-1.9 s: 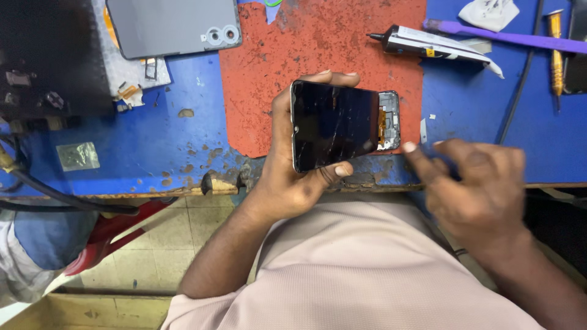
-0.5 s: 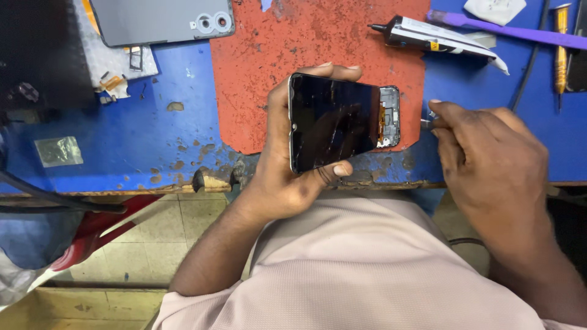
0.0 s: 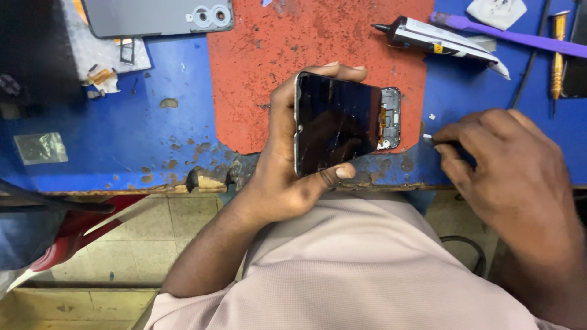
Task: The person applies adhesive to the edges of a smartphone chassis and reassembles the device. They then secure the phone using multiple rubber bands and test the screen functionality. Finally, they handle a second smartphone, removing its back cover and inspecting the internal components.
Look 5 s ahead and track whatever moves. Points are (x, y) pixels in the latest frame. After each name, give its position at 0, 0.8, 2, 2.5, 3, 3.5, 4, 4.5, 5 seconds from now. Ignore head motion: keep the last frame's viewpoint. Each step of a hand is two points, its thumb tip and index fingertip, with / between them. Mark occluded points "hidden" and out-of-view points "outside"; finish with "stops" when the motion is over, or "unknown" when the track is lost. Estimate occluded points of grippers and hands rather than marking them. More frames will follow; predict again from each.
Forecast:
blue smartphone with cracked screen: (343, 123) (339, 116) (327, 118) (328, 124) (329, 119) (348, 103) (396, 111) (330, 119) (320, 122)
small metal blade: (428, 138) hidden hidden hidden (447, 139) stops
crumpled white tissue: (496, 12) (496, 12) (496, 12) (496, 12) (496, 12) (496, 12) (566, 11) (524, 123) (500, 126)
left hand: (361, 174)/(319, 79) (358, 169)/(313, 74) (350, 173)/(306, 82) (349, 172)/(307, 82) (345, 168)/(300, 78) (374, 156)/(349, 50) (415, 157)/(455, 48) (413, 155)/(470, 73) (398, 163)/(451, 83)
right hand: (441, 154)/(444, 137) (442, 147)/(440, 140) (413, 154)/(384, 141) (447, 121)/(444, 110) (445, 142)/(451, 133) (519, 32)/(531, 6) (550, 9)/(559, 1) (502, 127)/(518, 120) (493, 137)/(496, 123)

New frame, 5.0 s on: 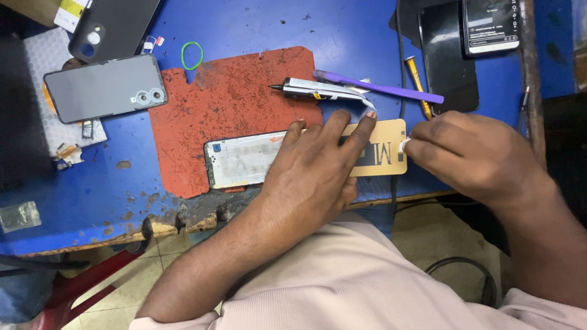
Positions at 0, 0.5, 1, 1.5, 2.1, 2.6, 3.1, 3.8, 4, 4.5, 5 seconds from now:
blue smartphone with cracked screen: (271, 158) (270, 160) (269, 159) (266, 158) (266, 160) (268, 160) (267, 160) (277, 150) (285, 151) (290, 159) (288, 157)
crumpled white tissue: (405, 145) (406, 146) (407, 148) (408, 149) hidden hidden (458, 123) (461, 117) (466, 115) stops
left hand: (344, 184)/(366, 115) (342, 186)/(366, 120) (342, 190)/(365, 123) (342, 185)/(366, 120) (342, 194)/(365, 125) (344, 197)/(367, 127) (343, 186)/(368, 121) (292, 188)/(252, 116) (295, 191)/(255, 111) (283, 198)/(249, 126) (263, 193)/(251, 129)
right hand: (417, 152)/(413, 141) (414, 159)/(405, 151) (425, 160)/(412, 152) (405, 154)/(415, 145) (411, 158)/(406, 153) (410, 169)/(403, 160) (436, 129)/(462, 110) (438, 118)/(441, 105) (347, 187)/(348, 123) (328, 183)/(328, 113) (326, 186)/(321, 122)

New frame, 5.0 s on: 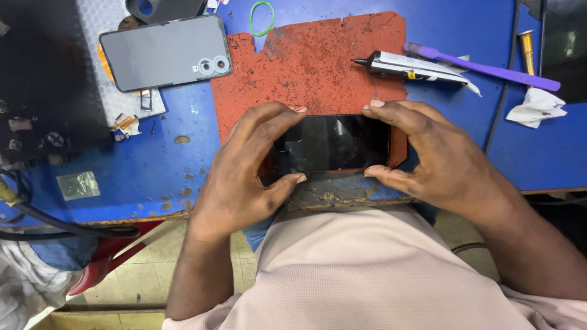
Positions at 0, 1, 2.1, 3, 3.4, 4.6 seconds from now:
blue smartphone with cracked screen: (332, 144) (323, 147) (332, 159) (322, 171) (315, 167) (319, 151)
left hand: (301, 181)/(298, 111) (298, 180)/(282, 105) (291, 178)/(276, 128) (296, 178)/(293, 163) (288, 153)/(286, 125) (299, 135)/(302, 111)
right hand: (367, 177)/(375, 107) (372, 179)/(364, 135) (364, 161)/(365, 138) (357, 184)/(340, 154) (351, 178)/(353, 126) (357, 170)/(365, 131)

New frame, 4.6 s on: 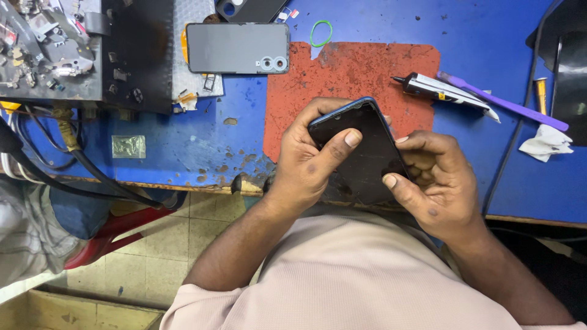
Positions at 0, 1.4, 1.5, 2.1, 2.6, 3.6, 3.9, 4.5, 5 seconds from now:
blue smartphone with cracked screen: (363, 154) (393, 150) (401, 151) (434, 145) (441, 166) (485, 99) (432, 138) (342, 143) (401, 164)
crumpled white tissue: (546, 143) (546, 143) (546, 143) (546, 143) (546, 143) (546, 143) (546, 143) (541, 144) (449, 158)
left hand: (355, 135)/(357, 116) (406, 136)/(407, 102) (414, 142)/(417, 112) (437, 153)/(445, 121) (432, 180)/(462, 132) (406, 142)/(404, 116) (381, 140)/(382, 120) (318, 142)/(308, 119) (388, 167)/(387, 138)
right hand: (391, 178)/(405, 143) (396, 167)/(395, 141) (401, 170)/(399, 139) (424, 170)/(431, 133) (449, 168)/(450, 146) (565, 100)/(549, 85) (467, 150)/(490, 135) (502, 128)/(517, 120) (462, 167)/(471, 166)

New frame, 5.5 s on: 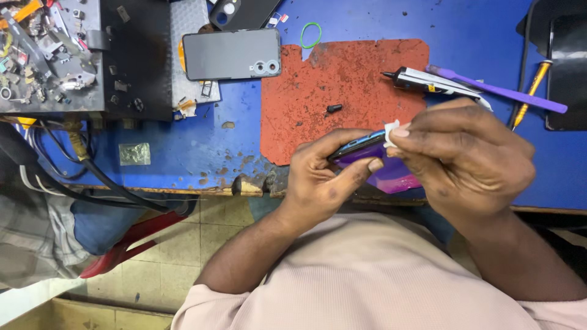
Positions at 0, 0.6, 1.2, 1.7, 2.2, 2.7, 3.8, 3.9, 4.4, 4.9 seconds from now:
blue smartphone with cracked screen: (381, 162) (386, 162) (351, 135) (334, 128) (325, 136) (390, 162) (345, 165) stops
crumpled white tissue: (393, 134) (394, 119) (448, 127) (434, 136) (435, 151) stops
black and white glue tube: (435, 85) (435, 85) (435, 85) (435, 85) (435, 85) (435, 85) (412, 107) (403, 124) (394, 133) (389, 137)
small black glue cap: (334, 108) (334, 108) (334, 108) (334, 108) (334, 108) (334, 108) (325, 100) (336, 115) (342, 132) (333, 136)
left hand: (374, 165)/(375, 139) (378, 158)/(376, 132) (323, 119)/(330, 101) (302, 120)/(307, 95) (294, 132)/(298, 108) (344, 198)/(343, 175) (327, 100)/(329, 92) (337, 115)/(341, 107) (352, 129)/(354, 118) (348, 129)/(352, 119)
right hand: (389, 140)/(403, 132) (403, 127)/(415, 118) (467, 123)/(481, 111) (470, 127)/(480, 122) (451, 134)/(467, 109) (438, 155)/(447, 129) (416, 117)/(421, 88) (405, 130)/(413, 99) (399, 141)/(408, 107) (397, 141)/(405, 113)

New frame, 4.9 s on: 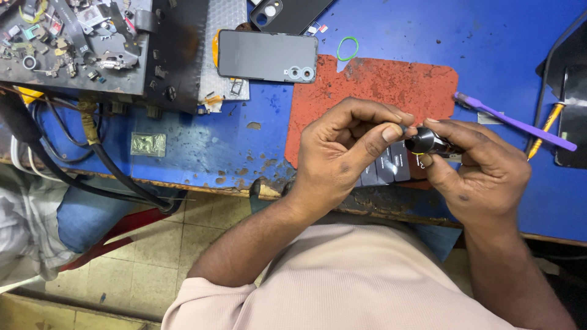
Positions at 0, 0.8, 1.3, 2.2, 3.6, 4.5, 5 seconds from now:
blue smartphone with cracked screen: (390, 168) (390, 168) (392, 159) (407, 166) (310, 161) (357, 175) (357, 174)
black and white glue tube: (431, 143) (432, 143) (482, 48) (513, 53) stops
small black glue cap: (403, 132) (396, 136) (454, 24) outside stops
green rubber band: (347, 49) (347, 49) (347, 49) (347, 49) (385, 79) (405, 147) (381, 154)
left hand: (388, 132)/(392, 123) (403, 146)/(403, 122) (364, 191)/(359, 135) (370, 217)/(360, 149) (326, 156)/(330, 127) (368, 175)/(376, 146) (366, 177)/(352, 161)
right hand: (422, 151)/(434, 125) (440, 148)/(445, 121) (489, 61)/(507, 35) (433, 160)/(435, 133) (403, 63)/(415, 62) (421, 146)/(436, 120) (369, 214)/(392, 104)

